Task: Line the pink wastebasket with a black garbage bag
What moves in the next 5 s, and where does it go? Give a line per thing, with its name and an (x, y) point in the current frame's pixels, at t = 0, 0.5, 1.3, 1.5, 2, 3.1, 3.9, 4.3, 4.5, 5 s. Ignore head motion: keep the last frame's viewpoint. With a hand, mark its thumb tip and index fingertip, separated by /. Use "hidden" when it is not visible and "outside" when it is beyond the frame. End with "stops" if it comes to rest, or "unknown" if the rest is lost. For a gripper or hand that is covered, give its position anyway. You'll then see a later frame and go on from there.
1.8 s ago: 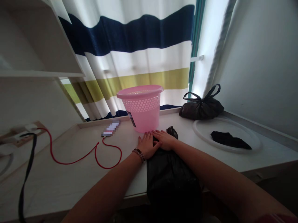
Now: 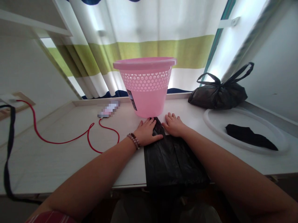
flat black garbage bag: (175, 168) (172, 169) (171, 170) (169, 169) (168, 182) (167, 197) (168, 198) (168, 198) (168, 197) (167, 195)
left hand: (163, 136)/(157, 120) (150, 119)/(141, 113) (163, 130)/(155, 116) (167, 136)/(158, 121) (167, 142)/(159, 124) (166, 153)/(159, 137) (165, 153)/(159, 138) (166, 154)/(159, 138) stops
right hand: (163, 123)/(166, 115) (168, 123)/(168, 114) (166, 122)/(167, 115) (164, 122)/(167, 114) (174, 121)/(174, 116) (173, 153)/(176, 135) stops

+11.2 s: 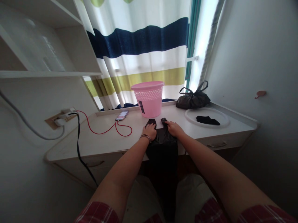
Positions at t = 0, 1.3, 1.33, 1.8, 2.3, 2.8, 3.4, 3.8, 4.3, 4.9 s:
flat black garbage bag: (162, 152) (163, 152) (163, 152) (162, 152) (162, 152) (161, 150) (161, 148) (162, 148) (169, 158) (163, 129)
left hand: (155, 130)/(156, 124) (154, 130)/(156, 125) (154, 130)/(156, 125) (157, 127)/(155, 122) (159, 128)/(156, 123) (160, 125)/(162, 121) (161, 125)/(161, 121) (165, 127)/(161, 121) (164, 126)/(159, 120) (153, 126)/(150, 121)
right hand: (169, 125)/(165, 122) (169, 122)/(172, 122) (168, 122)/(172, 123) (161, 132)/(163, 125) unknown

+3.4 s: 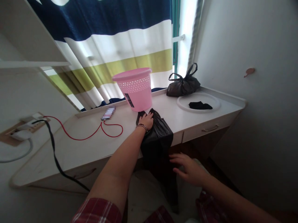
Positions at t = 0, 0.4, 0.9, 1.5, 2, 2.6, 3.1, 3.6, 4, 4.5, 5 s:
flat black garbage bag: (157, 142) (159, 144) (167, 153) (156, 122) (152, 120) (150, 122) (152, 123) (161, 125) (164, 126) (167, 129) (168, 129)
left hand: (154, 118)/(154, 113) (159, 120)/(154, 113) (158, 119)/(151, 113) (145, 121)/(141, 116) (140, 124)/(137, 117) (136, 125)/(132, 118) (136, 126)/(134, 119) (146, 123)/(144, 117) (176, 131)/(171, 120) (171, 135)/(170, 122) (162, 120)/(162, 114)
right hand: (175, 166)/(170, 157) (168, 140)/(167, 140) (189, 170)/(180, 163) (155, 112)/(154, 107) (163, 113)/(168, 106) (166, 113)/(170, 106) (170, 117)/(174, 109) (181, 122)/(183, 112) (181, 123)/(182, 115) (168, 121)/(164, 115) (167, 122)/(164, 115)

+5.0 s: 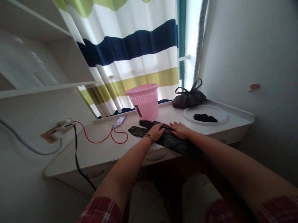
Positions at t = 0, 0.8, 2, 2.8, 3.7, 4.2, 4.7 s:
flat black garbage bag: (171, 139) (166, 137) (167, 138) (169, 142) (170, 142) (171, 141) (181, 147)
left hand: (166, 130)/(165, 124) (159, 132)/(155, 125) (161, 133)/(156, 124) (166, 140)/(156, 132) (166, 141)/(157, 132) (166, 143)/(158, 133) (160, 148)/(158, 136)

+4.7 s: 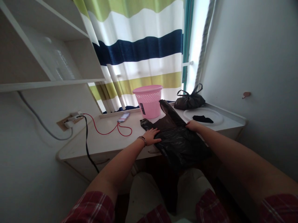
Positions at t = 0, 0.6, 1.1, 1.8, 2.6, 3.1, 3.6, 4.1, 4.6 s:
flat black garbage bag: (179, 141) (167, 140) (166, 137) (167, 135) (162, 135) (164, 134) (162, 135) (157, 134) (156, 131)
pink wastebasket: (149, 102) (149, 102) (149, 102) (149, 102) (154, 101) (162, 99) (171, 97) stops
left hand: (161, 140)/(160, 131) (161, 134)/(158, 126) unknown
right hand: (185, 126)/(186, 128) (169, 132)/(171, 125) (171, 127)/(173, 121) (163, 117)/(166, 112) (163, 116)/(164, 114) (161, 118)/(161, 117) (158, 116)/(158, 112) (152, 113)/(154, 109) (154, 116)/(154, 111)

